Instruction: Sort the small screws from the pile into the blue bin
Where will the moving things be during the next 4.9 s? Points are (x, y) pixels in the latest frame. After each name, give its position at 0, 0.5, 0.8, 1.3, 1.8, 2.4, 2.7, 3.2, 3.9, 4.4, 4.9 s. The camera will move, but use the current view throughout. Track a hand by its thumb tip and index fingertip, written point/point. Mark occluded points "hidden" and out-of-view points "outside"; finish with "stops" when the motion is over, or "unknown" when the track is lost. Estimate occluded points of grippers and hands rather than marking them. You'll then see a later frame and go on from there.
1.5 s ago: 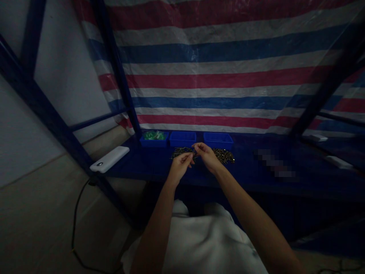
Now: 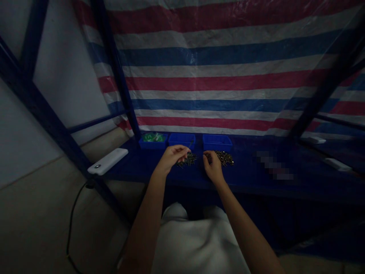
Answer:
small metal screw: (189, 153) (185, 132) hidden hidden hidden hidden hidden hidden hidden hidden hidden
small metal screw: hidden hidden hidden hidden (195, 152) (190, 155) (191, 156) (193, 157) (185, 146) (185, 145) (181, 131)
left hand: (188, 149)/(188, 151) (185, 134)/(185, 137) (184, 138)/(184, 140) (184, 151)/(184, 151) (186, 153)/(186, 153) (190, 158)/(191, 158) (191, 160)/(191, 159) (192, 159)/(192, 160) (186, 151)/(184, 153) (185, 151)/(183, 153) (181, 134)/(180, 136)
right hand: (205, 156)/(203, 154) (206, 156)/(203, 154) (205, 157)/(202, 154) (200, 157)/(198, 157) (200, 154)/(199, 155) (191, 155)/(190, 155) (193, 155)/(192, 157) (195, 151)/(194, 152) (205, 156)/(203, 154) stops

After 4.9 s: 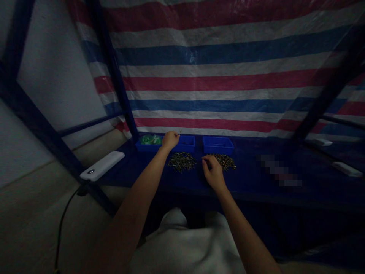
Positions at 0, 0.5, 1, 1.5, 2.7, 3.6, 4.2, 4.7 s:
small metal screw: hidden hidden hidden hidden (191, 158) (178, 151) hidden hidden
left hand: (179, 136)/(179, 139) (180, 143)/(178, 145) (178, 145)/(178, 146) (186, 164)/(187, 165) (191, 160)/(190, 164) (177, 156)/(178, 159) (185, 137)/(184, 141) (180, 153)/(181, 153)
right hand: (205, 162)/(201, 159) (196, 165)/(196, 165) (196, 164)/(195, 165) (192, 164)/(195, 161) (200, 158)/(200, 160) (205, 161)/(203, 162) (204, 161)/(202, 162) (195, 164)/(193, 164)

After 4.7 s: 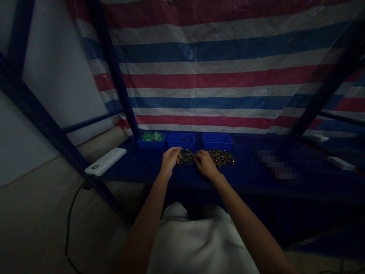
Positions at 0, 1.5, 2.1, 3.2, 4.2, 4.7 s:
small metal screw: hidden (193, 152) (189, 138) (182, 124) hidden hidden
left hand: (181, 149)/(182, 149) (193, 155)/(193, 158) (190, 143)/(190, 146) (183, 125)/(183, 128) (185, 153)/(185, 154) (189, 159)/(190, 159)
right hand: (195, 159)/(193, 159) (196, 148)/(194, 149) (206, 154)/(204, 153) (204, 155)/(202, 154) (194, 162)/(193, 163) (199, 157)/(198, 158)

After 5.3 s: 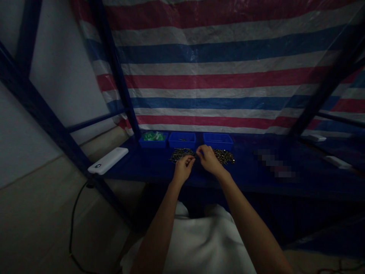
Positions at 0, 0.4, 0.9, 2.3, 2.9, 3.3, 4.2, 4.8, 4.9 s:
small metal screw: (196, 155) (190, 143) (192, 141) hidden hidden hidden hidden hidden hidden
left hand: (195, 160)/(195, 159) (190, 148)/(190, 148) (193, 145)/(193, 147) (184, 135)/(183, 138) (178, 147)/(178, 148) (175, 159)/(175, 159) (175, 159)/(177, 158) (178, 156)/(178, 157) (182, 155)/(182, 157)
right hand: (200, 153)/(197, 154) (208, 149)/(206, 145) (208, 153)/(206, 151) (207, 155)/(204, 152) (196, 159)/(195, 158) (184, 166)/(185, 166) (185, 162)/(183, 161) (189, 153)/(189, 156) (188, 152)/(188, 155)

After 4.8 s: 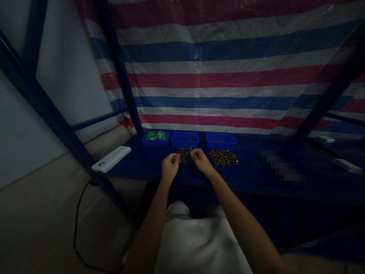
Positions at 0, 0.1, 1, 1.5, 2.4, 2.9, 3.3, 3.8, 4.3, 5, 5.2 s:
small metal screw: (190, 149) (191, 147) (196, 151) (194, 150) (166, 129) (186, 122) hidden hidden hidden hidden hidden
left hand: (180, 156)/(181, 157) (184, 155)/(185, 157) (194, 156)/(194, 159) (196, 153)/(196, 157) (176, 138)/(179, 142) (186, 124)/(186, 127) (185, 129)/(186, 132) (184, 150)/(185, 151) (189, 154)/(189, 156) (196, 155)/(197, 158) (198, 156)/(197, 158)

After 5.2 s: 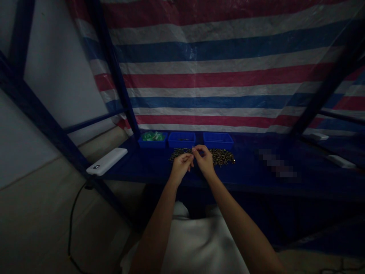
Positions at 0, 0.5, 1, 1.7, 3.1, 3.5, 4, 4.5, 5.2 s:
small metal screw: (193, 151) (185, 132) (171, 128) (181, 123) hidden hidden hidden hidden hidden
small metal screw: hidden hidden hidden hidden hidden hidden (196, 156) (190, 151) (189, 154)
left hand: (194, 156)/(194, 158) (187, 140)/(188, 141) (180, 136)/(182, 139) (180, 128)/(181, 130) (186, 155)/(187, 157) (188, 157)/(189, 160) (189, 158)/(189, 161) (190, 155)/(190, 155) (193, 158)/(193, 159)
right hand: (194, 150)/(194, 151) (204, 152)/(202, 152) (203, 154)/(202, 154) (203, 154)/(202, 154) (195, 162)/(194, 162) (198, 158)/(196, 158) (201, 156)/(198, 156) (192, 154)/(192, 156) (191, 152)/(190, 153)

